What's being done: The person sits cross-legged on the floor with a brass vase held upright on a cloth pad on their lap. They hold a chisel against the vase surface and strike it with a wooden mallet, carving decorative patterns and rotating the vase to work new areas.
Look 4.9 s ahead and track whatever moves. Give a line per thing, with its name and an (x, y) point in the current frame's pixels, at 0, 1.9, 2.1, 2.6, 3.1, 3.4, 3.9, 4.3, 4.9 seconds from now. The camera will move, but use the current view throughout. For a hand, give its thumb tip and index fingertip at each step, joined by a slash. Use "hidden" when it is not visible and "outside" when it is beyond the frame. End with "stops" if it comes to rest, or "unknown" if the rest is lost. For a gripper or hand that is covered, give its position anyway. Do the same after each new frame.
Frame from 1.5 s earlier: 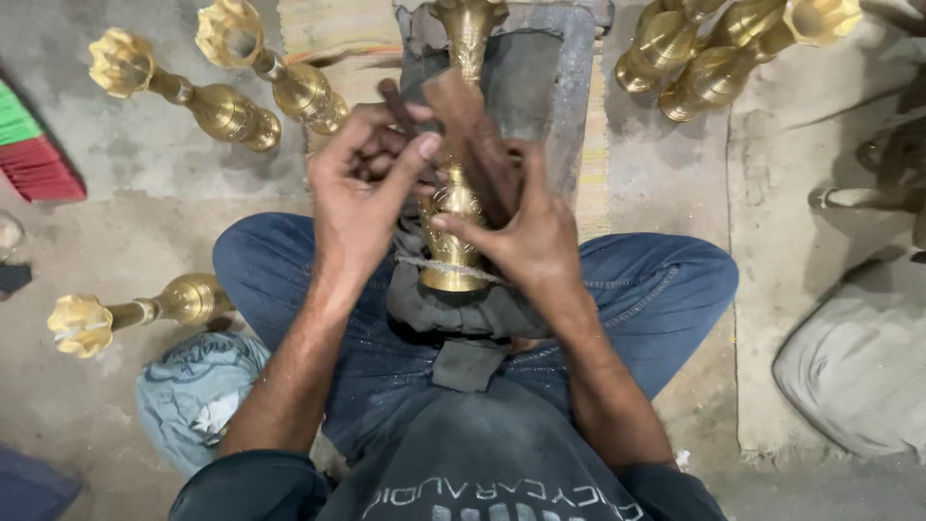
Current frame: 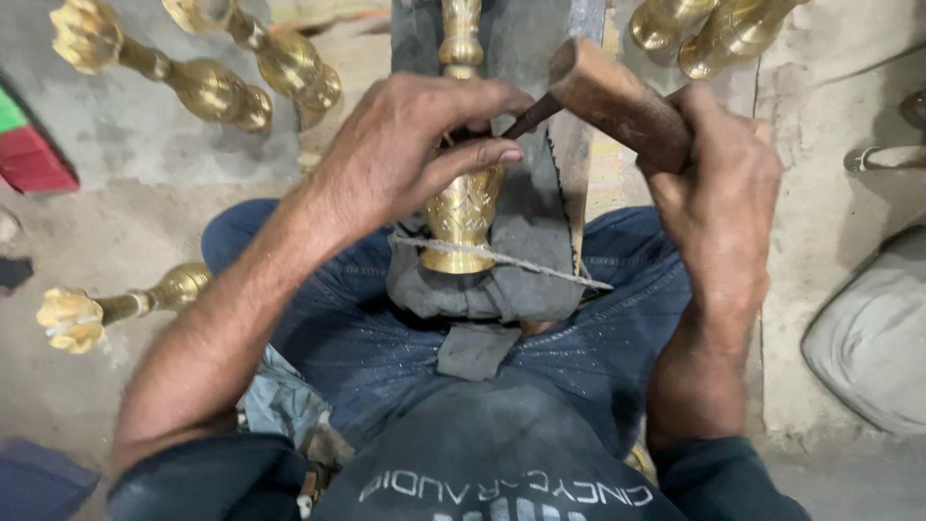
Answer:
dark metal chisel: (518, 127) (434, 164) (436, 157) (443, 135) (479, 116) (498, 109) (547, 150) (478, 104) (369, 29)
wooden mallet stick: (625, 110) (460, 90) (461, 106) (514, 78) (563, 51) (591, 93) (627, 147) (628, 106) (470, 99)
left hand: (512, 164)/(525, 114) (465, 165)/(431, 173) (459, 168)/(432, 171) (472, 152)/(442, 139) (493, 134)/(473, 114) (508, 143)/(500, 102) (535, 177)/(555, 129) (467, 77)/(463, 29) (388, 32)/(383, 7)
right hand: (653, 134)/(681, 109) (563, 77)/(595, 44) (566, 87)/(597, 50) unknown

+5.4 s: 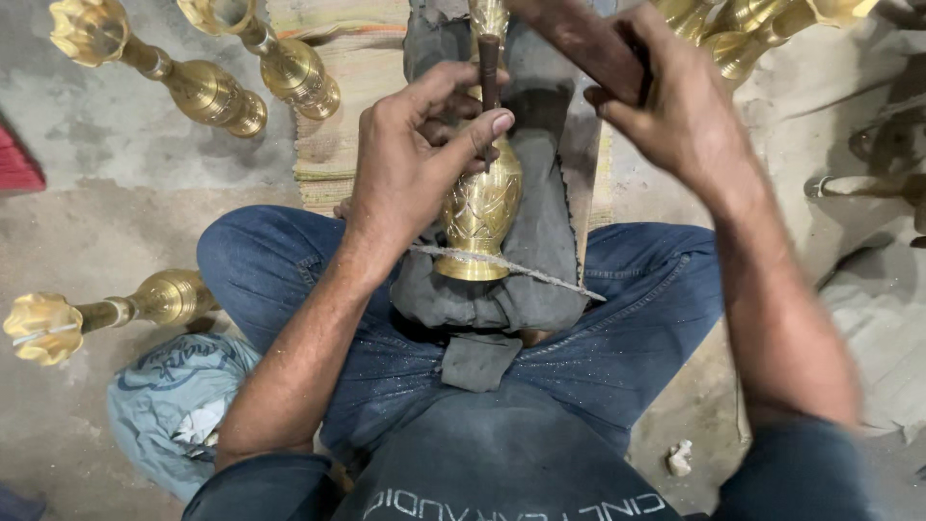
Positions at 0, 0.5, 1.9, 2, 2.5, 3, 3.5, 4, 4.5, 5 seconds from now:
wooden mallet stick: (590, 43) (591, 14) (647, 13) (608, 10) (629, 14) (628, 12) (632, 19) (629, 14) (647, 15) (589, 28)
right hand: (587, 98)/(608, 38) (575, 69)/outside (602, 64)/(621, 33) (608, 58)/(632, 21) (612, 70)/(630, 16) (612, 61)/(646, 30) (613, 66)/(636, 13) (613, 60)/(655, 35) (609, 68)/(623, 55) (622, 73)/(642, 36)

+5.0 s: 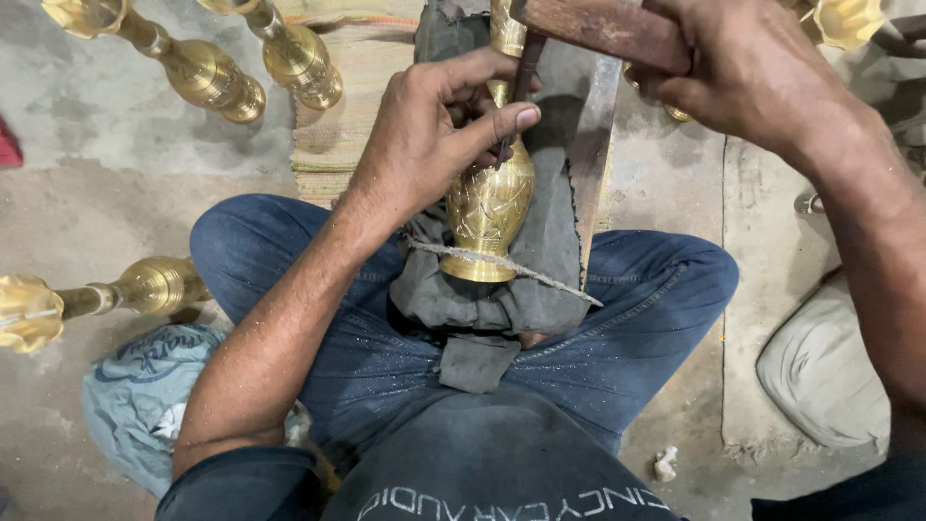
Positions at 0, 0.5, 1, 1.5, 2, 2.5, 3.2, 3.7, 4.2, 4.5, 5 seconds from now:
wooden mallet stick: (613, 29) (665, 22) (686, 23) (621, 25) (675, 21) (608, 24) (609, 24) (673, 0) (610, 20) outside (608, 26)
right hand: (643, 76)/(667, 40) (645, 65)/(680, 44) (640, 62)/(667, 65) (661, 65)/(683, 38) (656, 57)/(700, 38) (655, 57)/(673, 27) (640, 63)/(684, 68) (639, 67)/(685, 47) (642, 62)/(677, 42) (644, 61)/(669, 48) (645, 63)/(678, 30)

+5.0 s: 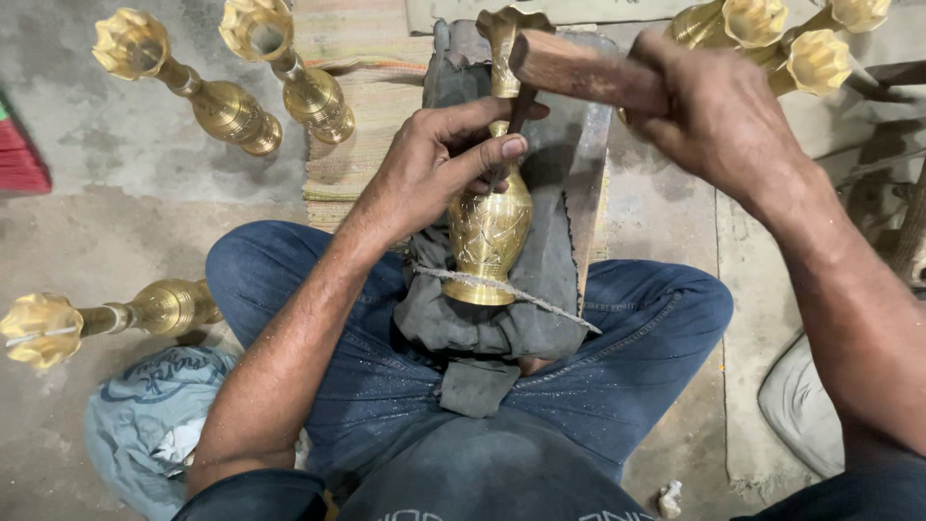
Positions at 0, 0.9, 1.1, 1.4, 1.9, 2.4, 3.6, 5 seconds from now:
dark metal chisel: (515, 126) (408, 149) (440, 146) (469, 131) (536, 132) (538, 133) (534, 108) (520, 140)
wooden mallet stick: (599, 77) (507, 150) (514, 153) (535, 154) (625, 97) (691, 75) (619, 79) (590, 39)
engraved brass vase: (492, 210) (487, 219) (493, 220) (509, 222) (531, 238) stops
left hand: (521, 149)/(538, 110) (423, 158)/(417, 120) (455, 156)/(448, 117) (490, 146)/(485, 103) (549, 155)/(535, 110) (549, 153)/(535, 108) (532, 133)/(521, 85) (537, 160)/(513, 128)
right hand: (634, 109)/(661, 81) (486, 234)/(529, 148) (502, 232)/(533, 157) (518, 216)/(547, 152) (613, 163)/(649, 112) (634, 101)/(663, 76) (618, 141)/(633, 99) (613, 92)/(633, 36)

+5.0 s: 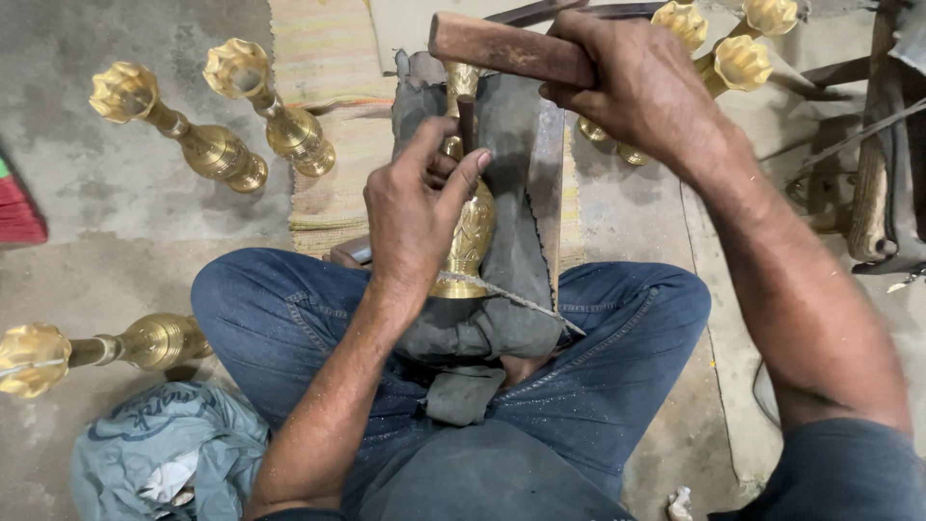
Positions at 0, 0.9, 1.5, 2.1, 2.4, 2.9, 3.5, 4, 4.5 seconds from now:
wooden mallet stick: (521, 52) (547, 27) (529, 76) (531, 70) (535, 67) (552, 33) (544, 48) (540, 48) (538, 70)
right hand: (547, 95)/(557, 46) (578, 87)/(581, 37) (569, 96)/(567, 39) (575, 94)/(580, 56) (588, 100)/(584, 49) (574, 92)/(575, 42) (583, 100)/(579, 48) (572, 97)/(581, 49) (583, 109)/(587, 72)

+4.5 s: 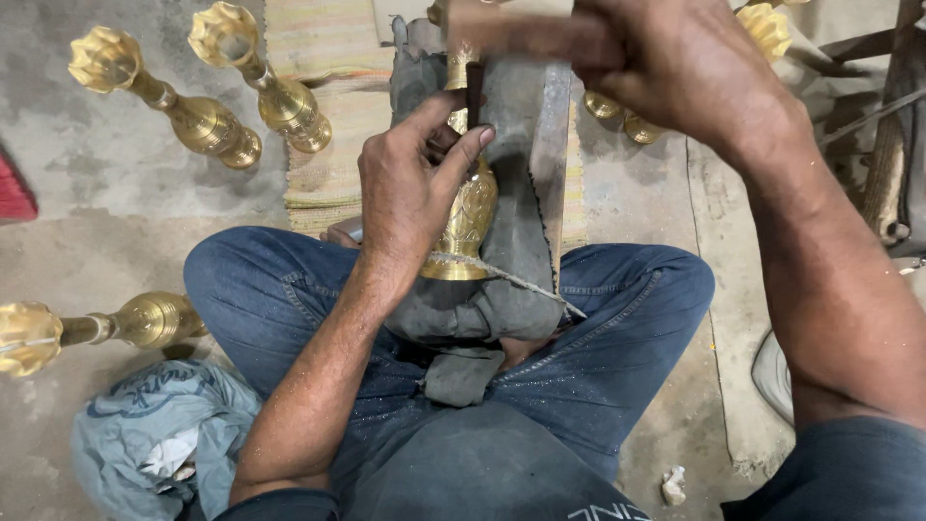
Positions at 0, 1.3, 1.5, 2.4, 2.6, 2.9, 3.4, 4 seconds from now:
dark metal chisel: (473, 114) (472, 114) (474, 117) (473, 121) (472, 121) (475, 121) (446, 125) (440, 112)
wooden mallet stick: (541, 36) (538, 43) (540, 47) (545, 48) (540, 50) (610, 32) (539, 54) (539, 69)
left hand: (488, 136)/(469, 112) (488, 137)/(470, 113) (489, 139)/(469, 113) (488, 142)/(469, 117) (486, 141)/(469, 115) (487, 149)/(471, 119) (461, 149)/(448, 114) (458, 145)/(455, 110)
right hand: (589, 79)/(594, 39) (588, 77)/(601, 36) (588, 77)/(600, 38) (605, 78)/(621, 53) (597, 79)/(616, 43) (588, 75)/(614, 40) (552, 105)/(583, 75) (547, 116)/(576, 92)

